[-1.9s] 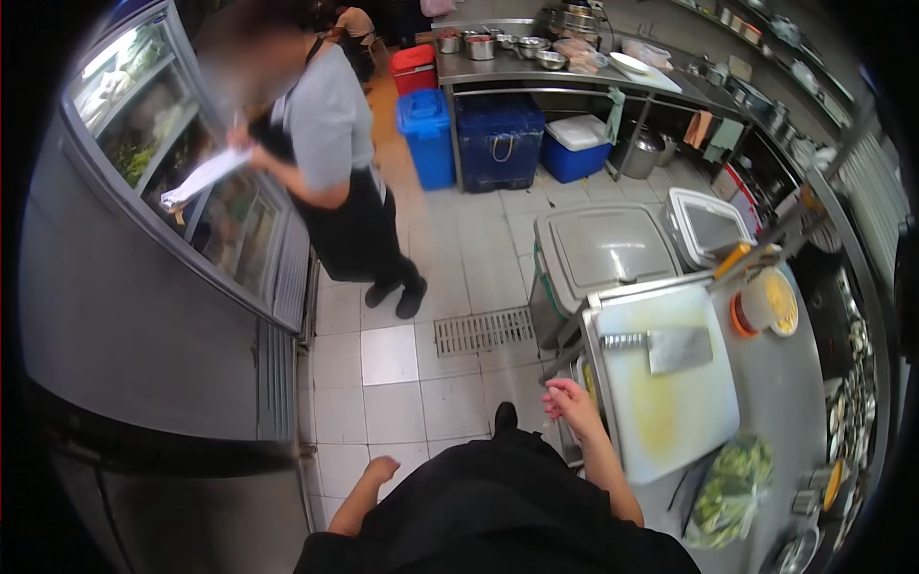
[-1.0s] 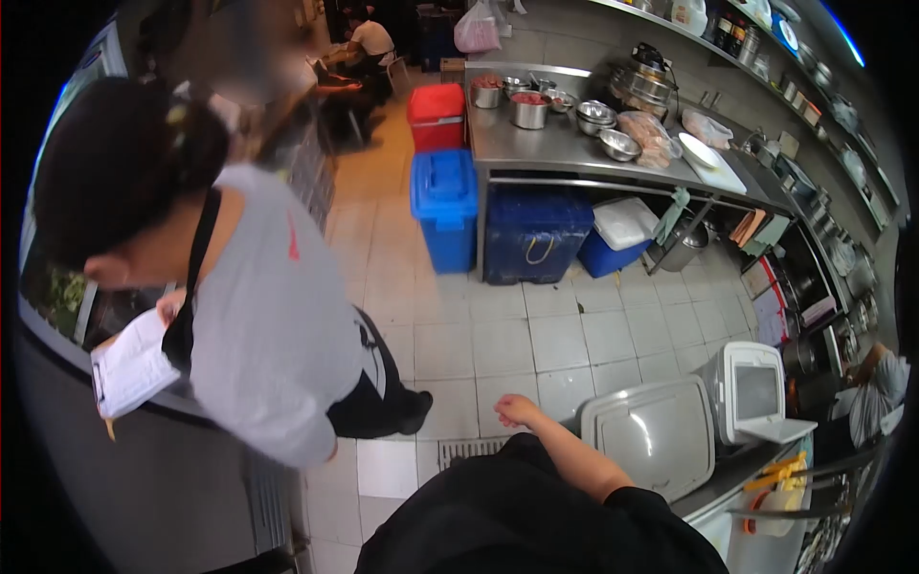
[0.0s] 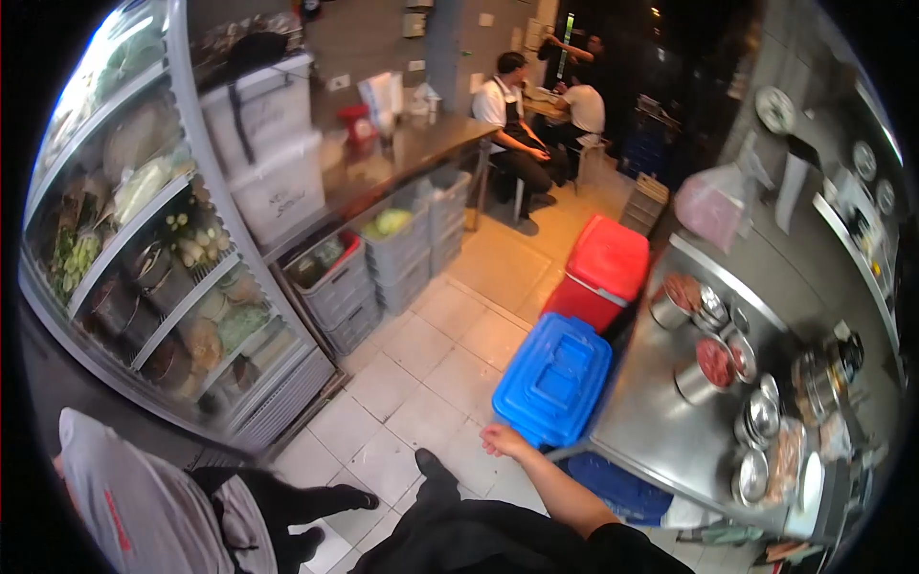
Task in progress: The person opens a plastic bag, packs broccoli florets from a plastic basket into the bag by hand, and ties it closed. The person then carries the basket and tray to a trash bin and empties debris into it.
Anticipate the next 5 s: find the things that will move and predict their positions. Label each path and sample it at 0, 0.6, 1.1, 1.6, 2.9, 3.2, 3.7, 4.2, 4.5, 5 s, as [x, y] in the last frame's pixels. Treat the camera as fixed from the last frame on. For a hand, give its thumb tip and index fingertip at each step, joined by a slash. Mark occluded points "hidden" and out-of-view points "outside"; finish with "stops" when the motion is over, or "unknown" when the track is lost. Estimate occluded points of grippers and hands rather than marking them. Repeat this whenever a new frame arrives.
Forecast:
clear plastic bag: hidden hidden hidden hidden hidden [305, 124] [328, 159] [342, 172] [360, 197] [380, 271]
left hand: [375, 530]/[368, 525] [347, 408]/[346, 405] [349, 340]/[349, 348] [318, 298]/[318, 306] [335, 246]/[336, 256] [338, 243]/[339, 253] [322, 176]/[319, 181] [350, 177]/[347, 187] [359, 213]/[362, 222] [405, 280]/[400, 299]
right hand: [480, 429]/[479, 433] [476, 336]/[476, 343] [387, 173]/[388, 178] [316, 115]/[315, 118] [292, 138]/[294, 139] [317, 133]/[319, 133] [348, 169]/[345, 172] [323, 163]/[320, 164] [322, 180]/[314, 182] [348, 269]/[350, 274]

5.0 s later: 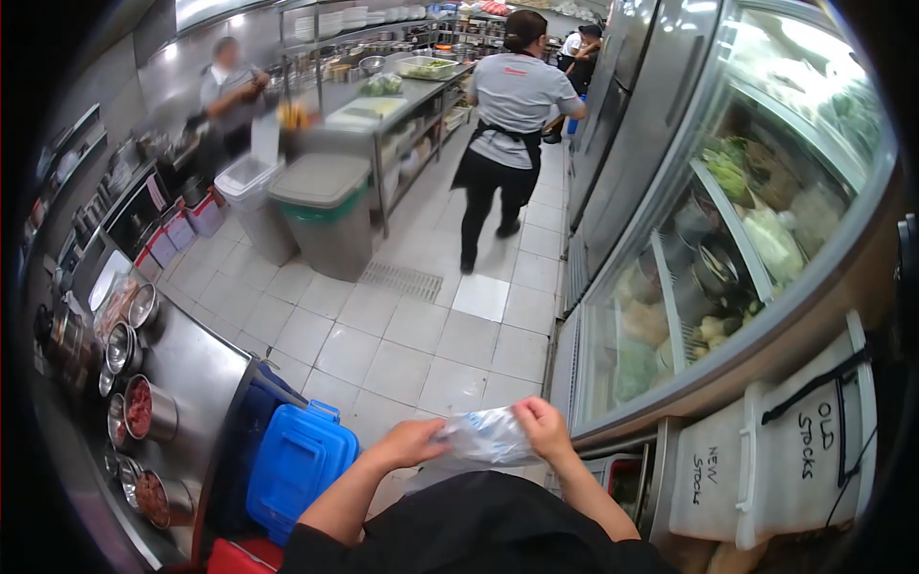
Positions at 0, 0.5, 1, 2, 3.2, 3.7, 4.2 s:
clear plastic bag: [485, 438] [478, 315] [484, 187] [478, 134] [442, 84] [426, 71] [439, 55]
left hand: [450, 445]/[446, 424] [415, 290]/[418, 302] [418, 170]/[454, 172] [452, 125]/[454, 130] [447, 76]/[445, 76] [409, 51]/[409, 51] [441, 47]/[439, 46]
right hand: [515, 403]/[514, 407] [546, 288]/[541, 294] [535, 187]/[529, 193] [508, 135]/[510, 139] [450, 83]/[451, 85] [453, 91]/[456, 92] [442, 58]/[440, 55]

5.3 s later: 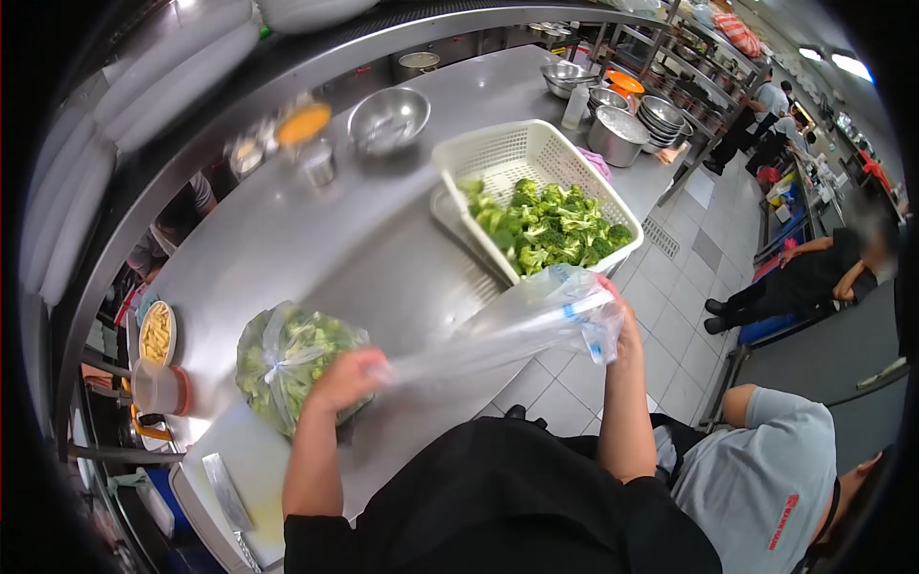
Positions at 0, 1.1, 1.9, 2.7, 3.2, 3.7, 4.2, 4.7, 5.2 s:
clear plastic bag: [524, 323] [445, 328] [439, 345] [433, 328] [435, 317] [448, 293] stops
left hand: [383, 373]/[386, 365] [386, 303]/[359, 247] [396, 337]/[396, 325] [406, 357]/[411, 306] [421, 338]/[411, 307] [561, 272]/[536, 210] [569, 266]/[538, 207] [566, 261]/[537, 205] [568, 253]/[529, 198]
right hand: [603, 284]/[595, 272] [517, 327]/[499, 327] [498, 342]/[500, 337] [466, 348]/[463, 307] [458, 336]/[460, 306] [574, 214]/[595, 206] [566, 215]/[576, 199] [562, 208]/[575, 198] [551, 217]/[563, 200]

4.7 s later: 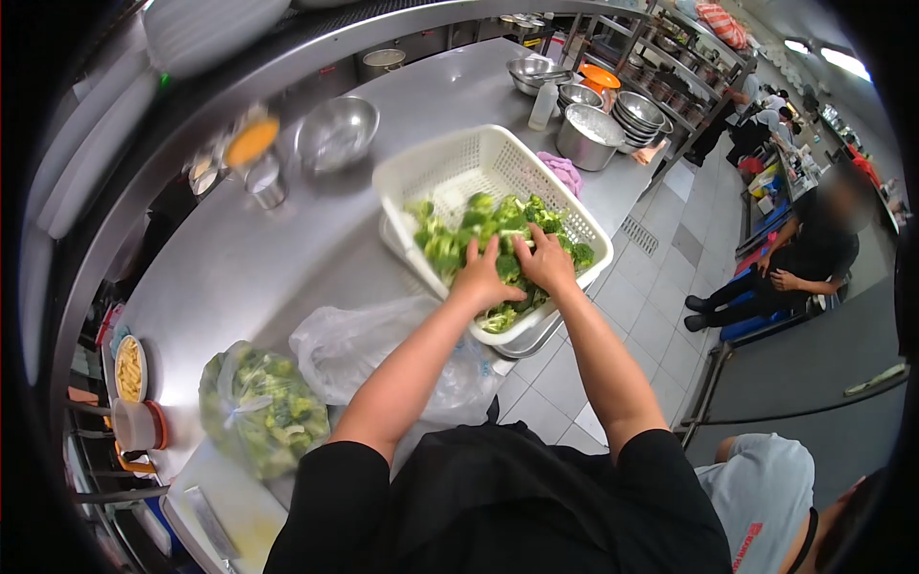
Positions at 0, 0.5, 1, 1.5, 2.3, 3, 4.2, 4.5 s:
handful of broccoli florets: [511, 260] [509, 254] [512, 247] [487, 235] [377, 333] [382, 322] [382, 322] hidden
handful of broccoli florets: hidden hidden hidden hidden hidden [492, 232] [476, 209] [398, 287]
left hand: [521, 297]/[489, 231] [522, 289]/[480, 224] [524, 281]/[489, 219] [497, 280]/[457, 192] [354, 330]/[318, 293] [470, 272]/[464, 212] [471, 243]/[453, 196] [397, 323]/[370, 265]
right hand: [516, 236]/[534, 220] [504, 247]/[521, 222] [505, 231]/[527, 214] [479, 206]/[500, 173] [398, 337]/[413, 293] [512, 193]/[536, 172] [470, 199]/[477, 178] [389, 279]/[399, 241]

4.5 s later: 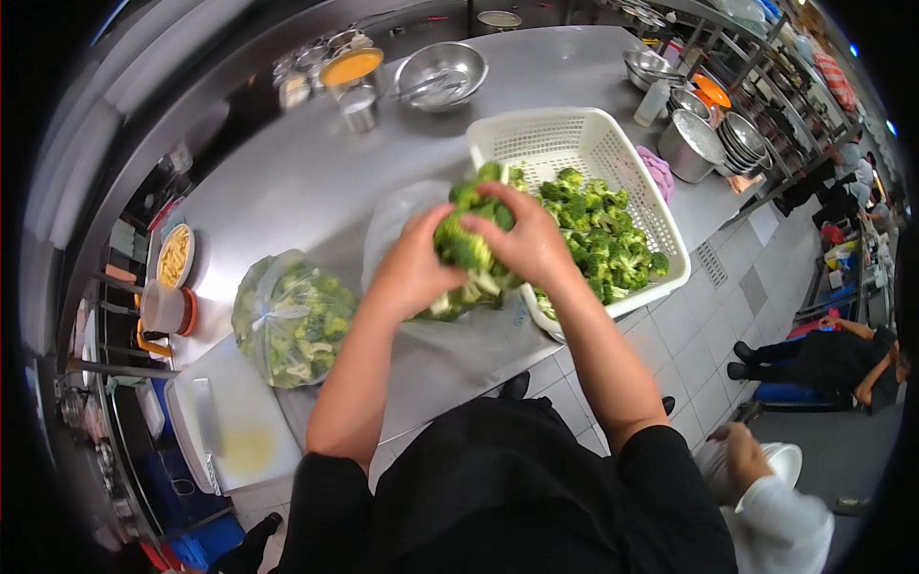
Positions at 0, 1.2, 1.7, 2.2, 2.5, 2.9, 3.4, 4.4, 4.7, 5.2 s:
clear plastic bag: [448, 280] [448, 280] [429, 275] [430, 270] [409, 263] [414, 285] [424, 288] [437, 275] [437, 275] [433, 282]
handful of broccoli florets: [472, 230] [437, 260] [431, 259] hidden hidden hidden hidden hidden hidden hidden
handful of broccoli florets: hidden hidden hidden hidden hidden hidden hidden [565, 193] [576, 188] [490, 243]
left hand: [460, 267]/[449, 202] [424, 260]/[410, 229] [412, 223]/[379, 206] [394, 194]/[389, 197] [363, 178]/[358, 167] [365, 212]/[359, 208] [372, 203]/[368, 200] [333, 279]/[311, 267] [323, 282]/[300, 269] [377, 225]/[358, 220]
right hand: [466, 219]/[485, 186] [441, 270]/[472, 235] [442, 295]/[466, 249] [482, 326]/[483, 329] [480, 324]/[480, 327] [474, 341]/[466, 342] [488, 322]/[474, 297] [570, 215]/[571, 186] [582, 195]/[589, 176] [490, 250]/[470, 216]

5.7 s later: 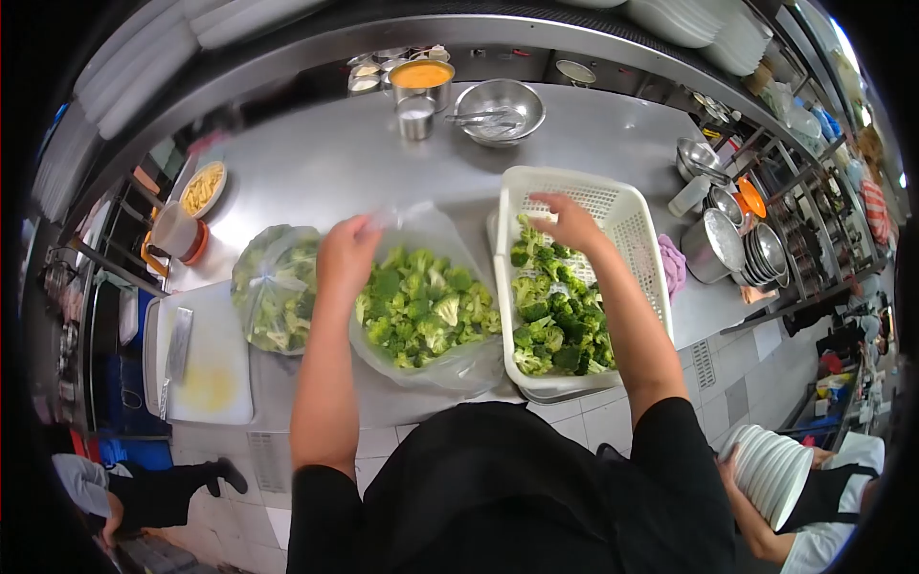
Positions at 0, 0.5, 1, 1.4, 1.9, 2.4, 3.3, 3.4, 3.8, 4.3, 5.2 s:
handful of broccoli florets: [534, 247] [541, 254] [537, 242] [416, 281] hidden hidden hidden hidden hidden hidden hidden
handful of broccoli florets: hidden hidden hidden hidden hidden [571, 312] [596, 292] [589, 276] [399, 286] hidden hidden
left hand: [380, 227]/[370, 223] [393, 248]/[370, 224] [387, 253]/[379, 249] [374, 241]/[374, 240] [367, 289]/[347, 257] [334, 322]/[317, 296] [320, 340]/[305, 318] [332, 337]/[316, 316] [358, 312]/[368, 299] [315, 329]/[322, 314] [397, 494]/[395, 489]
right hand: [524, 221]/[527, 198] [524, 262]/[536, 237] [551, 207]/[530, 212] [423, 287]/[423, 274] [575, 264]/[578, 246] [558, 315]/[558, 281] [579, 273]/[576, 259] [578, 257]/[575, 246] [377, 301]/[382, 268] [519, 290]/[511, 288] [516, 511]/[513, 511]

